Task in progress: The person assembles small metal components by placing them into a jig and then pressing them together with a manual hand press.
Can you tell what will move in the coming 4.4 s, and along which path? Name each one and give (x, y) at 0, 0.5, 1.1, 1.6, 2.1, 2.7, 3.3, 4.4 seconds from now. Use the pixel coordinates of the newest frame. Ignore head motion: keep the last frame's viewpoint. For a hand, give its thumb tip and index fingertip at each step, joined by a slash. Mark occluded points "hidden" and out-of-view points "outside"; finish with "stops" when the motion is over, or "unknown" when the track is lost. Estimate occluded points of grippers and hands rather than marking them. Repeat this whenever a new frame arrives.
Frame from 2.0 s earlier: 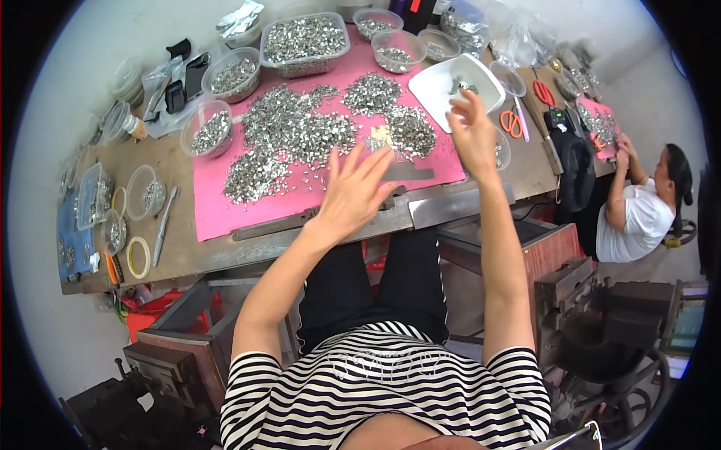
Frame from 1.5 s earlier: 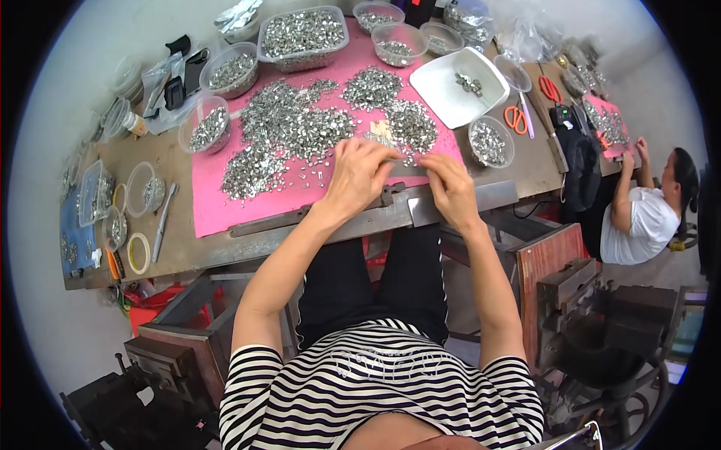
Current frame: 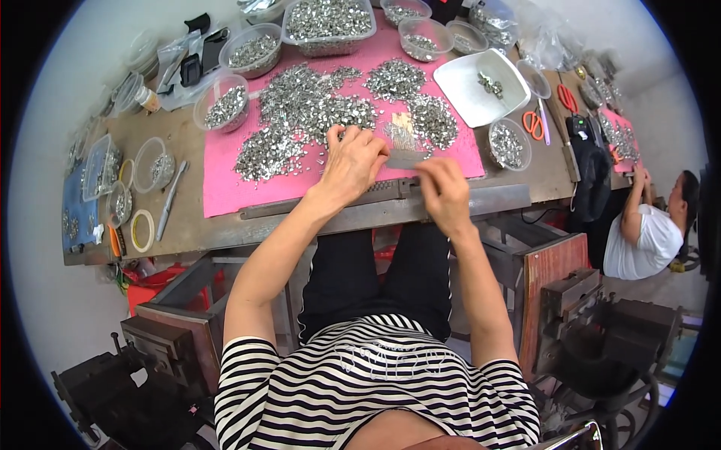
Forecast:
left hand: (383, 157)/(384, 153) (380, 160)/(379, 154) (379, 182)/(379, 179) (366, 182)/(370, 173) (379, 183)/(376, 174) (299, 172)/(295, 170) (346, 194)/(344, 190) (342, 193)/(341, 187)
right hand: (418, 175)/(418, 168) (433, 165)/(435, 161) (442, 170)/(445, 167) (392, 190)/(395, 183) (432, 168)/(430, 161) (508, 143)/(509, 141) (436, 170)/(440, 166) (428, 167)/(429, 163)

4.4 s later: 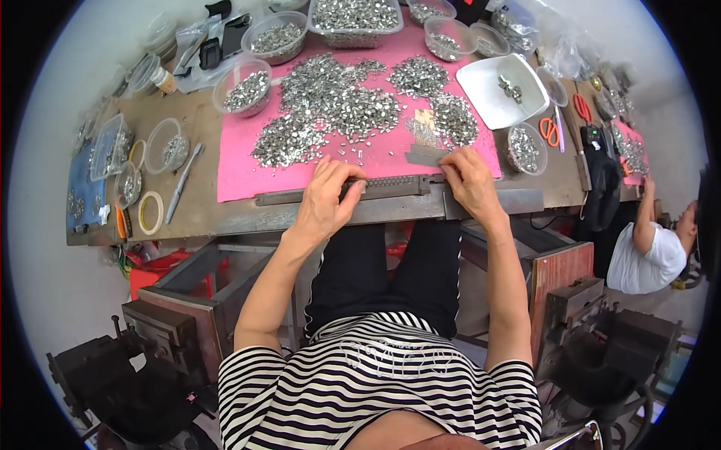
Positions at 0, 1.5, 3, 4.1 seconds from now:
left hand: (360, 186)/(359, 179) (314, 160)/(310, 158) (368, 188)/(366, 184) (310, 172)/(309, 165)
right hand: (445, 166)/(447, 162) (415, 182)/(420, 176) (390, 156)/(393, 154) (390, 195)/(384, 183)

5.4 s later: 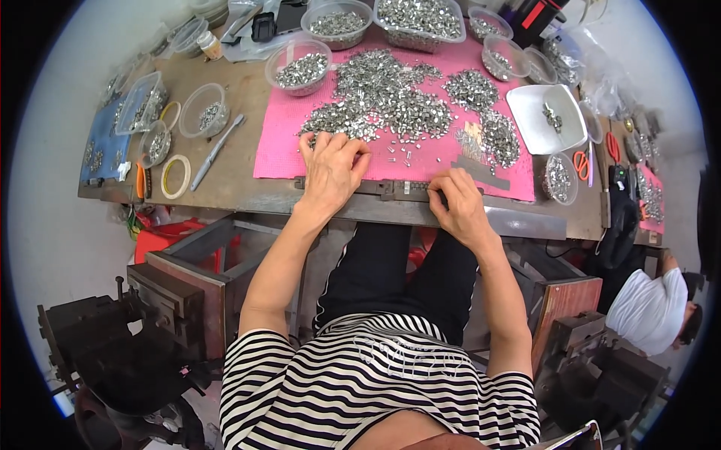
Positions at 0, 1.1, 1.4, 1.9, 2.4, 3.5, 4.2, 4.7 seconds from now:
left hand: (365, 154)/(363, 151) (361, 153)/(360, 150) (363, 154)/(362, 152) (422, 189)/(422, 184) (422, 189)/(423, 184) (363, 162)/(361, 155) (364, 148)/(363, 144) (364, 148)/(363, 144)
right hand: (434, 192)/(436, 187) (378, 135)/(380, 133) (378, 135)/(380, 133) (439, 192)/(442, 187) (438, 192)/(440, 186) (421, 165)/(420, 160) (411, 152)/(414, 149) (417, 162)/(414, 156)

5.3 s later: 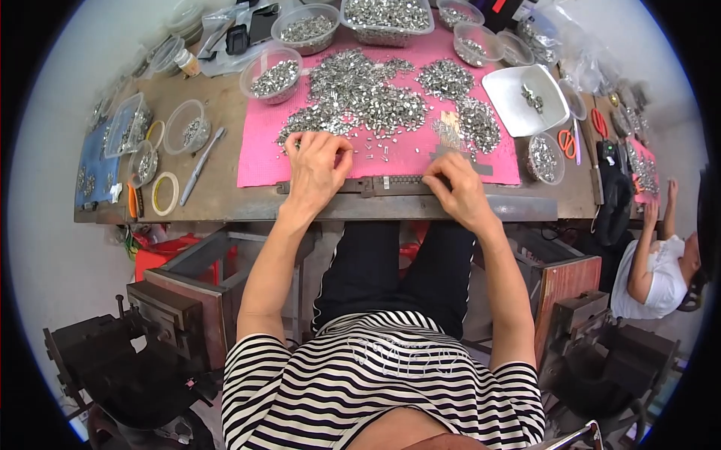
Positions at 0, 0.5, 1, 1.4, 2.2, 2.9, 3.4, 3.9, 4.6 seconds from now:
left hand: (349, 152)/(348, 150) (372, 192)/(363, 175) (373, 202)/(366, 194) (391, 186)/(391, 160) (397, 180)/(394, 150) (389, 151)/(390, 144) stops
right hand: (427, 176)/(433, 173) (441, 193)/(445, 174) (443, 200)/(450, 188) (436, 167)/(436, 156) (416, 168)/(408, 149) (426, 153)/(425, 146) stops

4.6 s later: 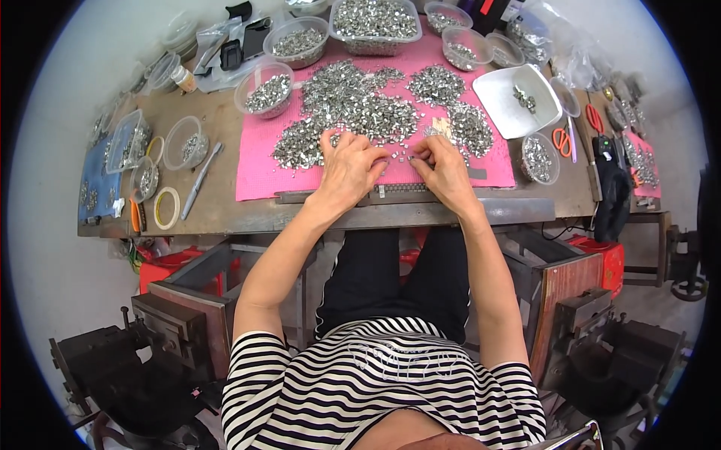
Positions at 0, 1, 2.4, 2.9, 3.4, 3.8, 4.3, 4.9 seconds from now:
left hand: (383, 165)/(382, 158) (387, 188)/(384, 182) (381, 175)/(381, 169) (399, 192)/(399, 184) (391, 195)/(390, 188) (389, 197)/(393, 186) (395, 219)/(399, 212) (395, 223)/(393, 219)
right hand: (415, 161)/(418, 151) (410, 183)/(414, 177) (404, 190)/(408, 185) (412, 160)/(415, 157) (410, 187)/(411, 182) (410, 184)/(410, 180) (398, 157)/(398, 152) (405, 187)/(403, 177)

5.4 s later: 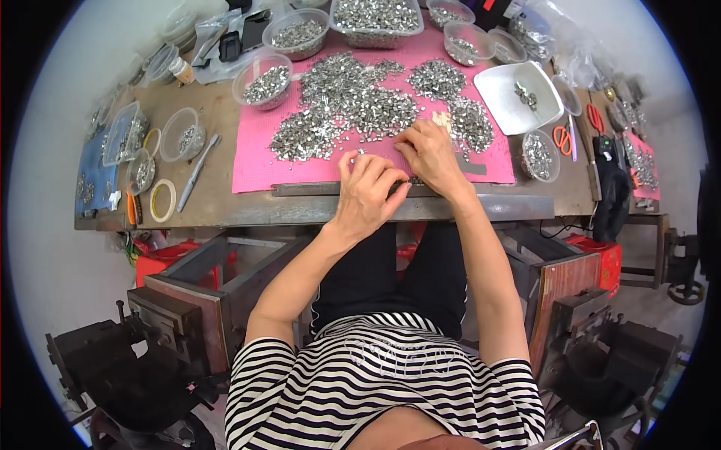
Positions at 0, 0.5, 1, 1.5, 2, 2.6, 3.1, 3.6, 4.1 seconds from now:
left hand: (404, 186)/(400, 180) (402, 184)/(401, 176) (407, 184)/(405, 176) (388, 212)/(392, 203) (386, 215)/(392, 203) (398, 219)/(401, 208) (386, 188)/(382, 186) (372, 157)/(369, 152) (415, 185)/(414, 178)
right hand: (399, 146)/(401, 141) (417, 177)/(420, 175) (427, 170)/(424, 165) (415, 139)/(413, 132) (407, 147)/(401, 129) (419, 153)/(410, 143) (409, 147)/(405, 140) (423, 168)/(425, 166) (430, 166)/(429, 161)

